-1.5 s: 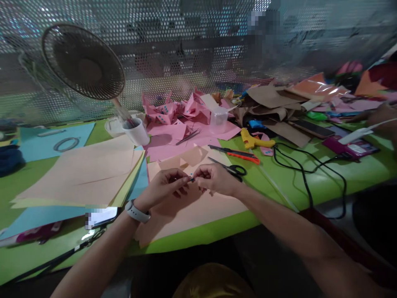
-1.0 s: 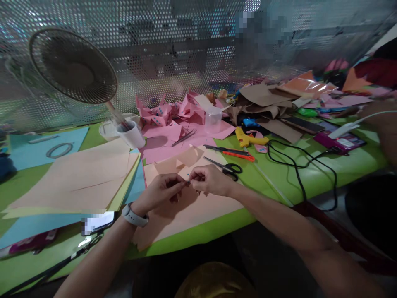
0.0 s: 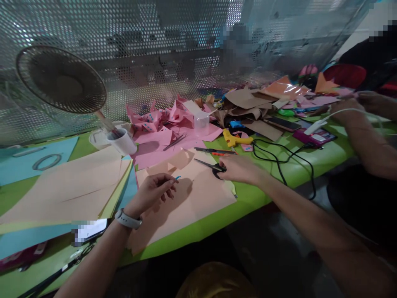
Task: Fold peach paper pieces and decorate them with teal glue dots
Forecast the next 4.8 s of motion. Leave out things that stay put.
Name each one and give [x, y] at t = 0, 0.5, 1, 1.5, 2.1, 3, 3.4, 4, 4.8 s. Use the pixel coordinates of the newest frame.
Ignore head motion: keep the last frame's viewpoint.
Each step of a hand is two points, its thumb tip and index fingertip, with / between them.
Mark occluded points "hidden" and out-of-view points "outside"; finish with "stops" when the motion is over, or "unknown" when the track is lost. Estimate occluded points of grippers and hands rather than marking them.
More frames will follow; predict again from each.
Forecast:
black-handled scissors: [213, 167] [216, 162] [198, 186] [196, 192] [194, 191] [194, 192] [195, 193] [194, 193] [197, 181]
right hand: [220, 173]/[222, 169] [219, 173]/[222, 169] [193, 194]/[203, 194] [189, 201]/[200, 198] [188, 198]/[198, 199] [188, 200]/[198, 201] [189, 200]/[199, 201] [187, 199]/[200, 200] [191, 187]/[203, 189]

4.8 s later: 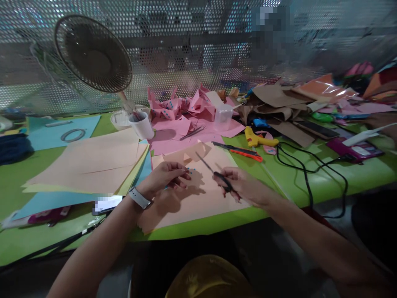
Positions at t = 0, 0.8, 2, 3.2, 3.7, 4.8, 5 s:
black-handled scissors: [216, 175] hidden [227, 164] [227, 164] hidden [227, 169] [219, 177]
left hand: [192, 170]/[187, 173] [192, 169]/[188, 174] [194, 176]/[191, 181] [197, 176]/[191, 182] [195, 175]/[190, 180] [193, 170]/[189, 175] [192, 169]/[190, 173]
right hand: [209, 180]/[219, 184] [209, 162]/[206, 166] [196, 177]/[197, 180] [197, 178]/[197, 180] [210, 166]/[210, 170] [226, 176]/[233, 175] [215, 180]/[223, 187]

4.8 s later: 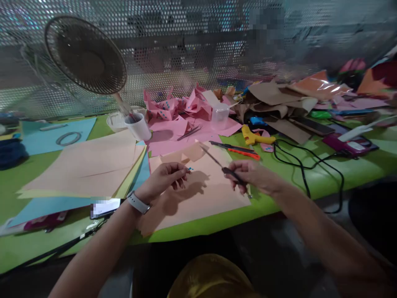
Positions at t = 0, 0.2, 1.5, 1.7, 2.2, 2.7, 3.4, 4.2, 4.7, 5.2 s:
teal paper strip: [189, 170] [188, 168] [190, 167] [190, 168] [190, 168] [191, 169] [190, 169] [166, 179] [177, 166] [178, 171]
black-handled scissors: [225, 169] [217, 176] [210, 188] [211, 189] [210, 190] [210, 190] [210, 190] [228, 169] [230, 165] [227, 166]
left hand: [191, 171]/[188, 175] [190, 169]/[188, 174] [190, 169]/[187, 172] [190, 169]/[187, 172] [191, 169]/[188, 173] [191, 169]/[188, 173] [191, 170]/[189, 174] [177, 157]/[176, 160] [166, 157]/[167, 157] [167, 157]/[168, 157]
right hand: [224, 175]/[231, 175] [213, 180]/[221, 187] [204, 198]/[215, 196] [203, 200]/[216, 196] [203, 199]/[216, 196] [203, 199]/[216, 196] [204, 199]/[216, 197] [223, 176]/[232, 179] [230, 168]/[240, 172] [230, 170]/[237, 171]

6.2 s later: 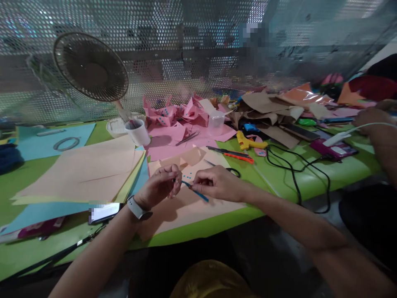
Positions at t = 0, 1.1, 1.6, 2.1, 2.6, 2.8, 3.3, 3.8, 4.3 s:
teal paper strip: [195, 191] [211, 137] [215, 142] stops
folded peach paper piece: [183, 159] [183, 159] [173, 143] [170, 138] [170, 143] [172, 142] [176, 144] [183, 157] [177, 166]
yellow hot glue gun: [248, 143] [248, 143] [248, 143] [246, 141] [254, 132] [262, 128] [271, 121] [220, 126] [198, 153]
left hand: [177, 173]/[173, 181] [165, 157]/[164, 152] [162, 153]/[159, 154] [156, 149]/[154, 149] [157, 149]/[156, 152] [158, 149]/[157, 155] [162, 150]/[160, 152] [175, 164]/[168, 160] [162, 159]/[168, 161]
right hand: [190, 188]/[195, 190] [209, 143]/[211, 145] [248, 145]/[250, 147] [253, 148]/[250, 138] [262, 139]/[262, 130] [269, 135]/[271, 125] [281, 128]/[280, 116] [212, 142]/[214, 139] [194, 164]/[195, 166]

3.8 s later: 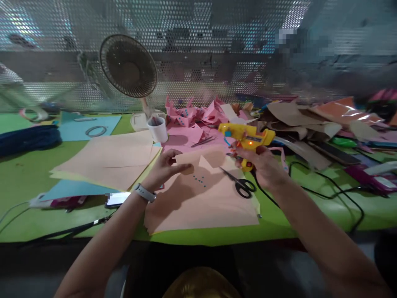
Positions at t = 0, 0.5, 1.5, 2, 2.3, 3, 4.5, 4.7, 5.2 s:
folded peach paper piece: [200, 160] [192, 168] [193, 167] [194, 166] [194, 165] [196, 161] stops
yellow hot glue gun: [247, 136] [217, 158] [212, 165] [211, 166] [211, 167] [211, 168] stops
left hand: [191, 165]/[184, 161] [179, 158]/[184, 161] [181, 157]/[186, 161] stops
right hand: [234, 150]/[235, 147] [211, 170]/[211, 171] [207, 175]/[208, 175] unknown

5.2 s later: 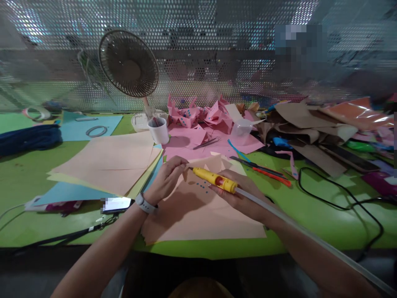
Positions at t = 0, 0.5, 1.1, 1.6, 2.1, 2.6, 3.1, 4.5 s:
folded peach paper piece: [200, 166] [200, 166] [200, 166] [201, 169] [202, 166] [201, 164] [196, 153] [188, 145]
yellow hot glue gun: [216, 180] [216, 181] [217, 180] [255, 173] [287, 158] [290, 159] [288, 163] [292, 169]
left hand: [184, 164]/[188, 168] [184, 164]/[187, 169] [184, 164]/[187, 169] [183, 162]/[186, 167] [182, 161]/[183, 166] [180, 160]/[184, 161] [172, 153]/[173, 156] [164, 150]/[165, 157]
right hand: [214, 188]/[214, 186] [213, 189]/[216, 187] [213, 189]/[216, 187] [236, 178]/[238, 172] [287, 163]/[279, 151] [290, 168]/[282, 154] [286, 162]/[282, 155] unknown

